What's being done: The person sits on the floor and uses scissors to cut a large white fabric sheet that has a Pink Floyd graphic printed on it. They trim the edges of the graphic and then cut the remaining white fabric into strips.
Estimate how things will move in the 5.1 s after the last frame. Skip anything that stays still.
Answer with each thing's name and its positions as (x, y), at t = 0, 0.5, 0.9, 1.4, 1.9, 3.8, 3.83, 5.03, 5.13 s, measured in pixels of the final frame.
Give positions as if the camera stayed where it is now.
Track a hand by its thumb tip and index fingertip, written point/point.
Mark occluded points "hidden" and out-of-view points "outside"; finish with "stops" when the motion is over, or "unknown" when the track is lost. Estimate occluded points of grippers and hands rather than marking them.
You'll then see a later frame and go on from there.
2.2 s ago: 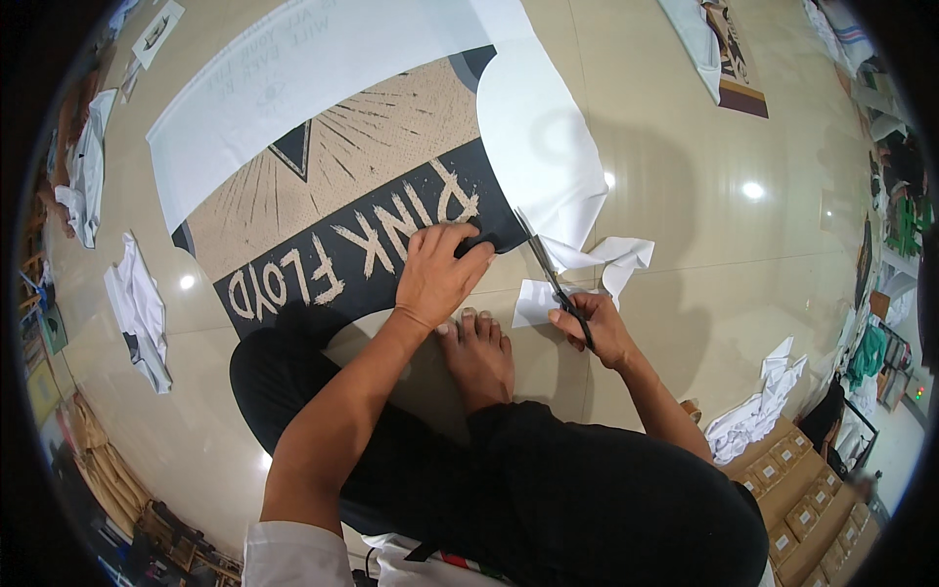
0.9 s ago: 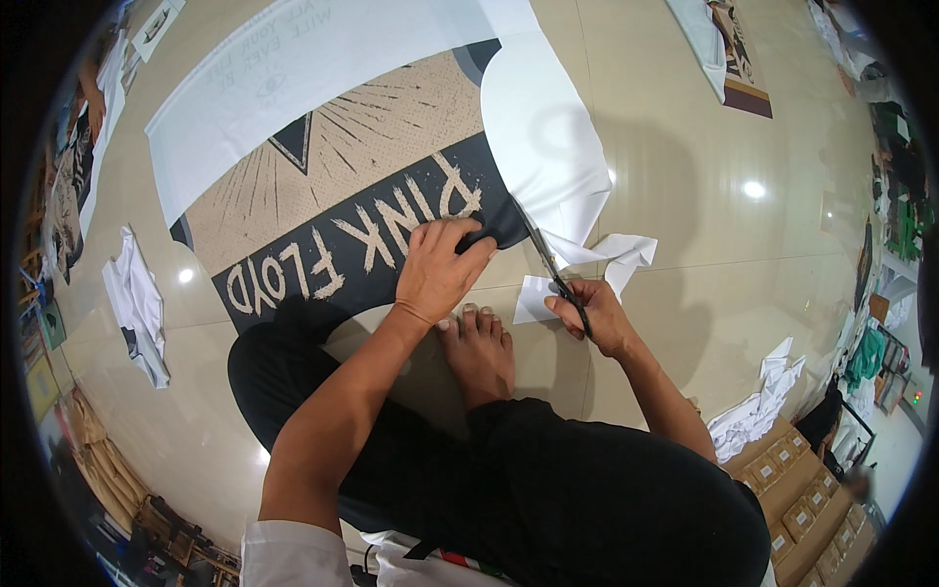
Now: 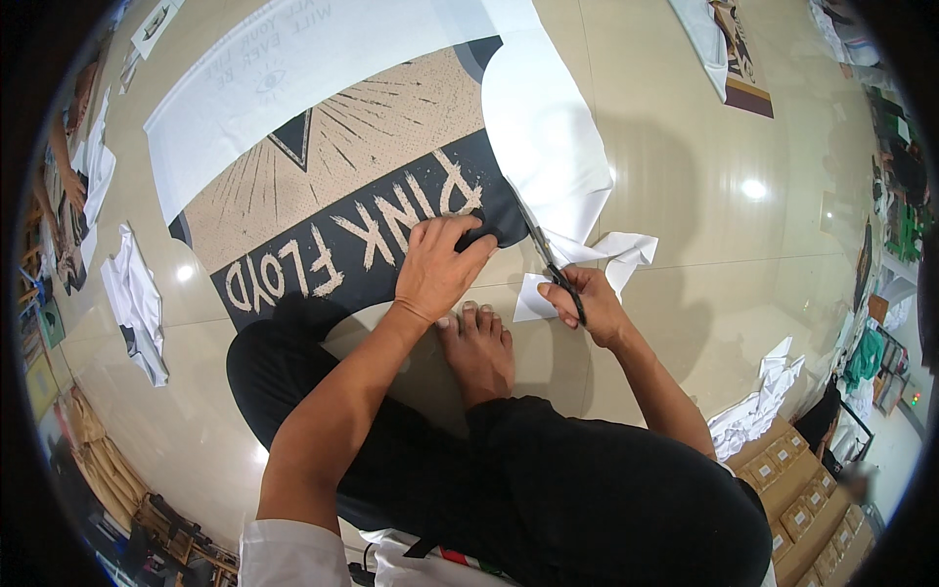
black-handled scissors: (543, 248) (540, 242) (537, 239) (534, 230) (532, 229) (515, 200) (515, 200) (498, 182) (498, 181)
right hand: (540, 287)/(557, 302) (537, 282)/(555, 299) (533, 277)/(551, 294) (528, 267)/(546, 285) (525, 265)/(541, 282) (504, 229)/(517, 250) (503, 228)/(515, 249) (484, 209)/(496, 241) (484, 209)/(495, 240)

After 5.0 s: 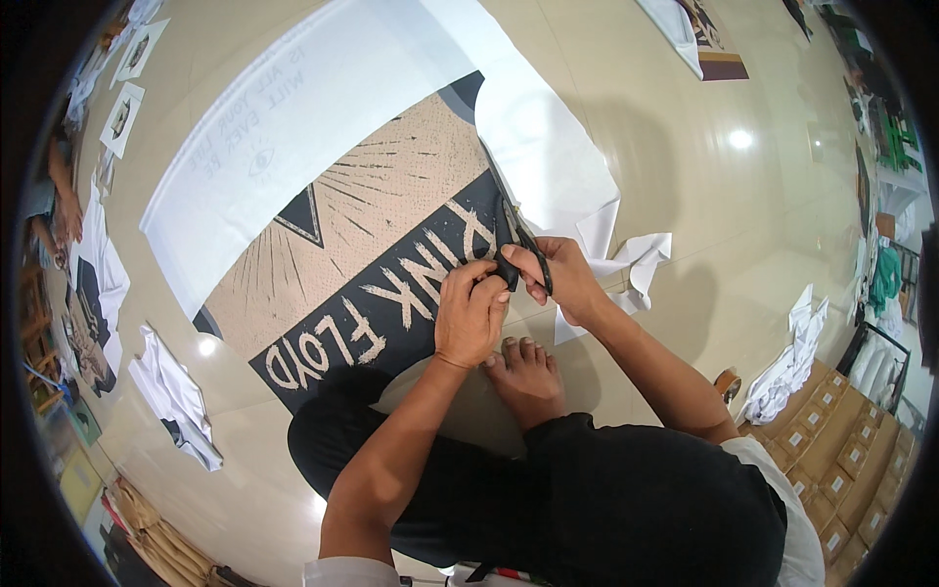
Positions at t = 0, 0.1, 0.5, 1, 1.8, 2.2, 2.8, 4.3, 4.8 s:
black-handled scissors: (512, 217) (512, 216) (509, 216) (504, 205) (500, 195) (493, 195) (486, 189) (479, 173) (476, 159)
left hand: (505, 292)/(502, 280) (504, 292)/(501, 279) (493, 291)/(488, 280) (491, 292)/(487, 279) (485, 291)/(482, 283) (481, 292)/(480, 284) (474, 292)/(470, 281) (464, 292)/(461, 283) (462, 293)/(457, 285)
right hand: (506, 247)/(522, 273) (506, 248)/(521, 273) (502, 247)/(517, 274) (494, 236)/(510, 263) (485, 222)/(497, 249) (478, 219)/(487, 245) (471, 214)/(475, 241) (461, 197)/(462, 223) (456, 181)/(455, 207)

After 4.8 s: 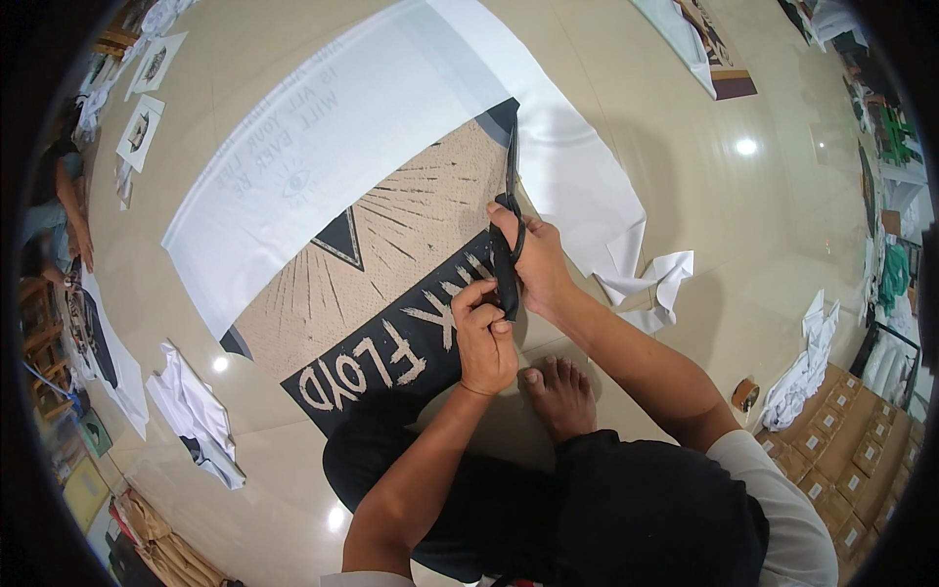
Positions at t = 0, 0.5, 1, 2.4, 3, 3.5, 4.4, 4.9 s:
black-handled scissors: (512, 185) (510, 178) (506, 173) (495, 165) (496, 160) (493, 160) (497, 157) (581, 205)
left hand: (503, 314)/(497, 307) (494, 314)/(490, 308) (494, 313)/(486, 306) (476, 310)/(472, 304) (474, 308)/(469, 303) (474, 309)/(468, 302) (475, 311)/(468, 304) (533, 311)/(527, 306)
right hand: (494, 206)/(492, 231) (490, 200)/(484, 222) (488, 189)/(476, 212) (474, 178)/(460, 204) (476, 169)/(462, 197) (472, 167)/(461, 196) (473, 165)/(461, 195) (586, 244)/(608, 245)

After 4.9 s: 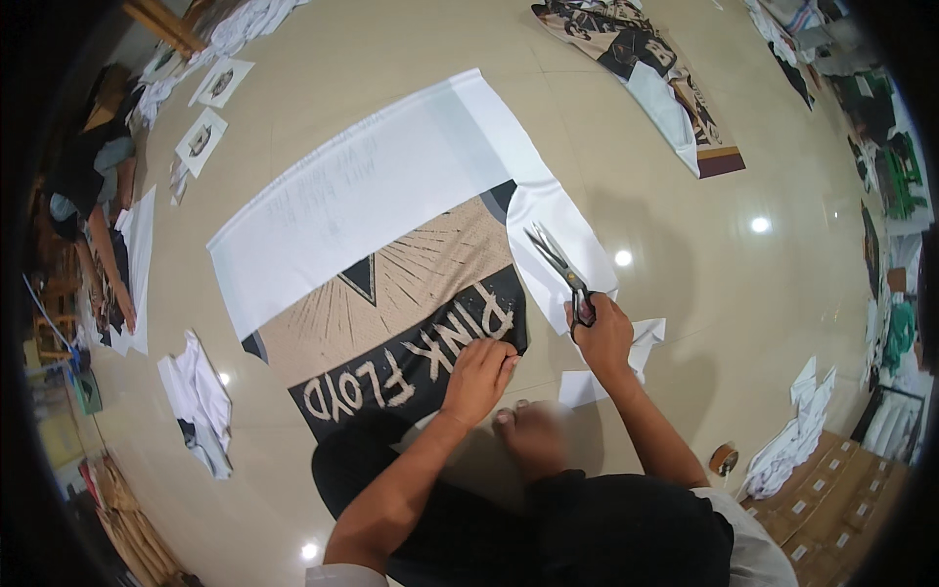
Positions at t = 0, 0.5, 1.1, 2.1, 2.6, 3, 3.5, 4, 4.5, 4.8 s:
black-handled scissors: (568, 274) (619, 337) (625, 324) (608, 300) (614, 300) (637, 285) (638, 269) (587, 245) (615, 225) (603, 224)
white fabric sheet with Pink Floyd print: (411, 260) (430, 289) (422, 287) (426, 304) (433, 303) (436, 304) (433, 299) (435, 299) (430, 299) (427, 300)
left hand: (514, 360)/(510, 356) (528, 407)/(524, 397) (337, 391)/(286, 335) (452, 305)/(459, 279) (490, 297)/(501, 273) (472, 290)/(481, 268) (518, 293)/(519, 271) (536, 277)/(537, 269) (492, 285)/(501, 254) (429, 296)/(437, 274)
right hand: (568, 309)/(588, 311) (606, 369)/(629, 370) (613, 356)/(635, 361) (599, 330)/(618, 341) (602, 326)/(622, 341) (627, 313)/(644, 320) (621, 305)/(638, 312) (562, 265)/(565, 281) (584, 252)/(590, 262) (580, 257)/(588, 266)

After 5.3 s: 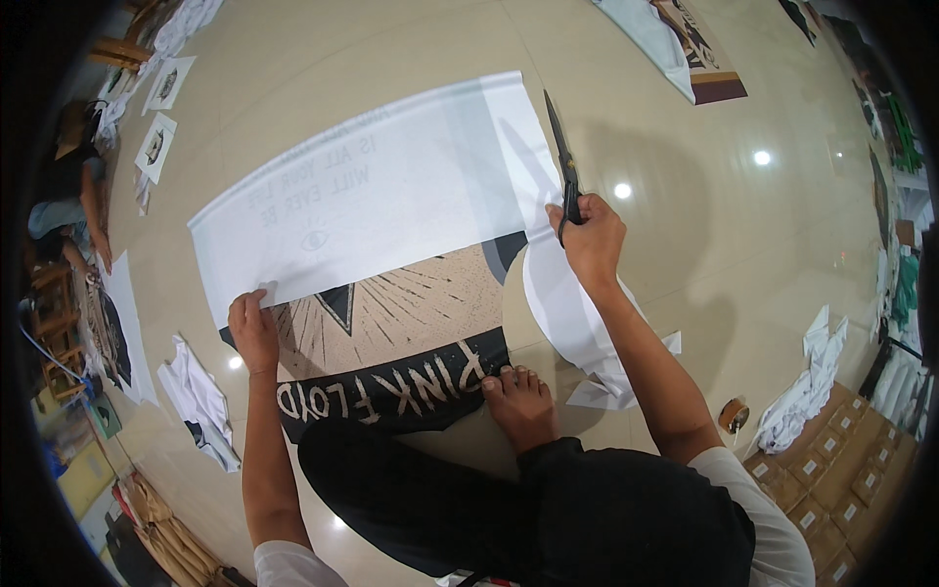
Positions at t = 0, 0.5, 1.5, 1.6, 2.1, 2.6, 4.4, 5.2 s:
black-handled scissors: (566, 167) (569, 167) (587, 190) (589, 192) (584, 205) (581, 277) (584, 317) (545, 293)
left hand: (262, 310)/(262, 292) (266, 313)/(267, 299) (471, 225)/(453, 181) (479, 218)/(461, 175) (488, 220)/(469, 176) (498, 220)/(477, 174) (497, 196)/(474, 152) (495, 216)/(482, 173)
right hand: (552, 208)/(570, 217) (555, 208)/(573, 216) (571, 225)/(593, 232) (572, 228)/(593, 233) (571, 239)/(596, 239) (561, 312)/(577, 325) (571, 352)/(582, 365) (538, 328)/(545, 345)

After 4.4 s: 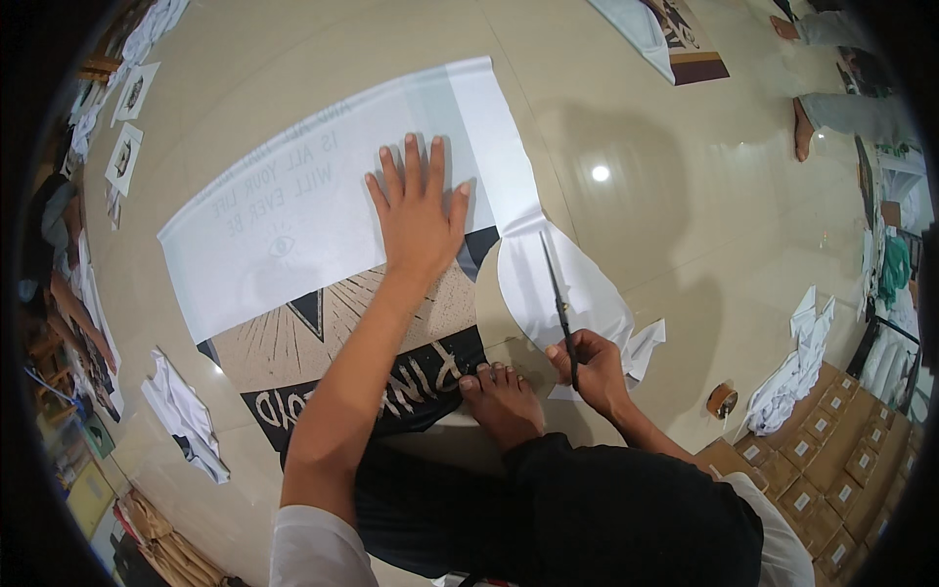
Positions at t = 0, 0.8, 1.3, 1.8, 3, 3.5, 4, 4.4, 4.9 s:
black-handled scissors: (560, 308) (518, 286) (518, 283) (520, 284) (518, 282) (517, 283) (515, 269) (515, 274) (509, 255)
left hand: (462, 187)/(437, 141) (461, 208)/(445, 163) (461, 206)/(445, 162) unknown
right hand: (549, 346)/(560, 357) (512, 323)/(520, 340) (510, 318)/(522, 336) (510, 317)/(522, 335) (508, 315)/(524, 334) (508, 318)/(524, 336) (503, 303)/(521, 322) (504, 308)/(521, 326) (501, 289)/(516, 311)

